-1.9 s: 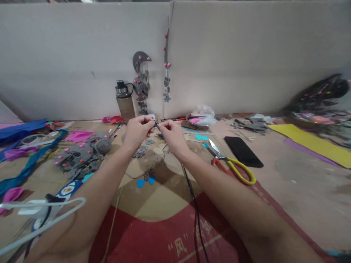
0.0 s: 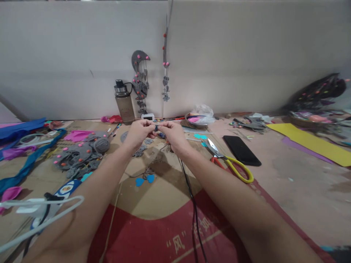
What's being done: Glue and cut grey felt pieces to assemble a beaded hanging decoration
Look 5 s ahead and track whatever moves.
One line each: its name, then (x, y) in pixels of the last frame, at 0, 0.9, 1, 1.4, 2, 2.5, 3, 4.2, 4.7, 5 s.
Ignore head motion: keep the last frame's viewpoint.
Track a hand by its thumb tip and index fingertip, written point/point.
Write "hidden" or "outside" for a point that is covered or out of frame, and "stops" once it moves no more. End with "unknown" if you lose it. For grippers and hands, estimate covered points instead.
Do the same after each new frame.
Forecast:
blue hot glue gun: (162, 136) (162, 136) (162, 136) (167, 138) (169, 125) hidden hidden (163, 134) stops
small blue felt piece with grey yarn: (156, 128) (133, 130) (133, 129) (136, 126) (136, 127) (140, 127) (144, 128) (147, 128) stops
left hand: (157, 127)/(156, 127) (134, 128)/(132, 129) (134, 128)/(132, 128) (135, 125)/(134, 125) (136, 127)/(134, 128) (140, 127)/(139, 128) (144, 127)/(142, 129) (147, 128)/(145, 129) stops
right hand: (158, 126)/(159, 127) (135, 161)/(139, 160) (133, 163)/(138, 160) (165, 142)/(172, 138) (164, 136)/(164, 132) unknown

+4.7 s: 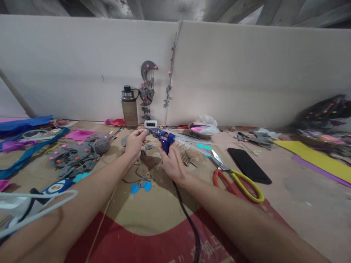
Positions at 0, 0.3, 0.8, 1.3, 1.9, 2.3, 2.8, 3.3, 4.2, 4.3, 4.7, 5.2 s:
blue hot glue gun: (165, 138) (166, 137) (172, 137) (167, 142) (167, 142) (167, 142) (167, 142) (167, 142) hidden hidden hidden (171, 144)
small blue felt piece with grey yarn: (149, 131) (149, 131) (145, 127) (157, 128) (162, 129) (163, 129) (163, 131) (167, 134) (155, 131) (150, 129) (134, 124) (139, 124)
left hand: (149, 130)/(147, 132) (149, 131)/(147, 133) (146, 126)/(144, 127) (155, 128)/(156, 128) (160, 128)/(160, 130) (160, 129)/(160, 130) (162, 129)/(162, 132) (164, 132)/(167, 131) (154, 130)/(154, 131) (150, 127)/(149, 128) (135, 124)/(133, 124) (140, 122)/(139, 123)
right hand: (161, 146)/(160, 145) (161, 147)/(161, 146) (172, 144)/(173, 146) (164, 130)/(168, 130) (166, 130)/(168, 131) (167, 129)/(169, 133) (168, 129)/(168, 130) (172, 132)/(171, 135) (164, 136)/(160, 139) (160, 139)/(157, 142) (153, 145)/(154, 159) (171, 151)/(175, 152)

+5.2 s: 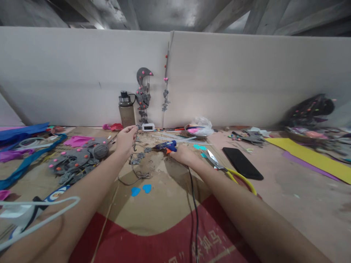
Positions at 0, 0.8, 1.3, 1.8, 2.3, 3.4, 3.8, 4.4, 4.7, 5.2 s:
blue hot glue gun: (169, 146) (165, 129) (164, 130) (162, 130) (163, 130) (167, 144) (169, 150) stops
small blue felt piece with grey yarn: (137, 129) (144, 130) (145, 130) (146, 130) (146, 130) (160, 135) (161, 134) (163, 136) (164, 137) (164, 139)
left hand: (139, 127)/(138, 127) (143, 130)/(142, 132) (146, 130)/(144, 132) (147, 130)/(145, 131) (147, 130)/(146, 131) (158, 136)/(159, 135) (160, 133)/(160, 134) (161, 135)/(161, 137) (162, 137)/(163, 138) (163, 141)/(165, 140)
right hand: (169, 153)/(173, 154) (166, 141)/(163, 131) (163, 143)/(162, 131) (164, 143)/(161, 136) (164, 143)/(161, 134) (161, 136)/(166, 132) (165, 135)/(165, 138) (166, 134)/(167, 138) (166, 136)/(164, 138) (166, 140)/(165, 141)

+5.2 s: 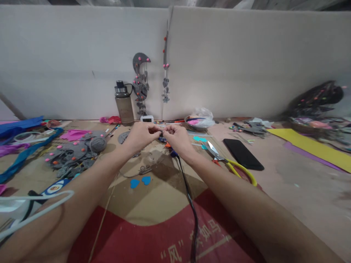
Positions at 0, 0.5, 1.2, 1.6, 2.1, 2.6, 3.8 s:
blue hot glue gun: (167, 143) (167, 143) (167, 143) (167, 143) (167, 143) (167, 127) (150, 92)
small blue felt piece with grey yarn: (162, 131) (156, 130) (153, 125) (121, 104) (120, 100) (130, 108) (139, 113)
left hand: (161, 133)/(163, 132) (153, 130)/(154, 130) (153, 124)/(150, 125) (119, 104)/(118, 105) (118, 100)/(117, 102) (131, 105)/(130, 108) (139, 111)/(138, 114)
right hand: (164, 132)/(163, 134) (161, 132)/(160, 133) (158, 135)/(158, 138) (158, 134)/(157, 136) (165, 134)/(167, 143) (170, 137)/(170, 137) (160, 129)/(157, 123)

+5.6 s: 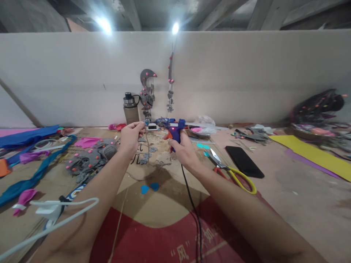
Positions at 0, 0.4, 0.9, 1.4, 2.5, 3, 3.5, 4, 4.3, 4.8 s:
blue hot glue gun: (174, 128) (172, 145) hidden hidden (170, 152) stops
small blue felt piece with grey yarn: (146, 124) (147, 123) (154, 125) (153, 125) (156, 130) (158, 134) (156, 134) (158, 137) (158, 136) (139, 124)
left hand: (145, 123)/(145, 124) (147, 123)/(146, 123) (150, 125)/(151, 124) (151, 125)/(150, 126) (155, 130)/(155, 131) (157, 137)/(158, 135) (155, 135)/(155, 136) (158, 138)/(159, 137) (156, 139)/(156, 138) (139, 124)/(138, 124)
right hand: (172, 139)/(170, 134) (174, 151)/(177, 153) (154, 130)/(161, 125) (155, 128)/(154, 129) (158, 130)/(157, 130) (159, 136)/(159, 137) (159, 134)/(159, 135) (161, 136)/(160, 139) (159, 135)/(158, 135) (152, 144)/(151, 150)

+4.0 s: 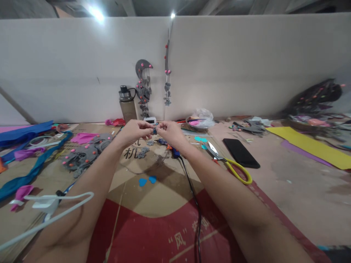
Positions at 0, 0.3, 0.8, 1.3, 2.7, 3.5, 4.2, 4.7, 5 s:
blue hot glue gun: (168, 145) (168, 145) (168, 145) (168, 144) (159, 119) (159, 120) (161, 120) (165, 135) (167, 141)
small blue felt piece with grey yarn: (155, 131) (154, 130) (135, 118) (132, 113) (141, 116) (140, 117) (140, 116) (144, 118) (149, 119)
left hand: (154, 132)/(155, 131) (152, 132)/(153, 132) (135, 117)/(133, 118) (133, 115)/(129, 115) (142, 118)/(140, 119) (142, 118)/(139, 119) (140, 117)/(138, 119) (145, 120)/(142, 120) (150, 121)/(148, 121)
right hand: (158, 129)/(157, 132) (155, 129)/(154, 129) (148, 137)/(148, 144) (169, 149)/(172, 149) (160, 130)/(160, 118) stops

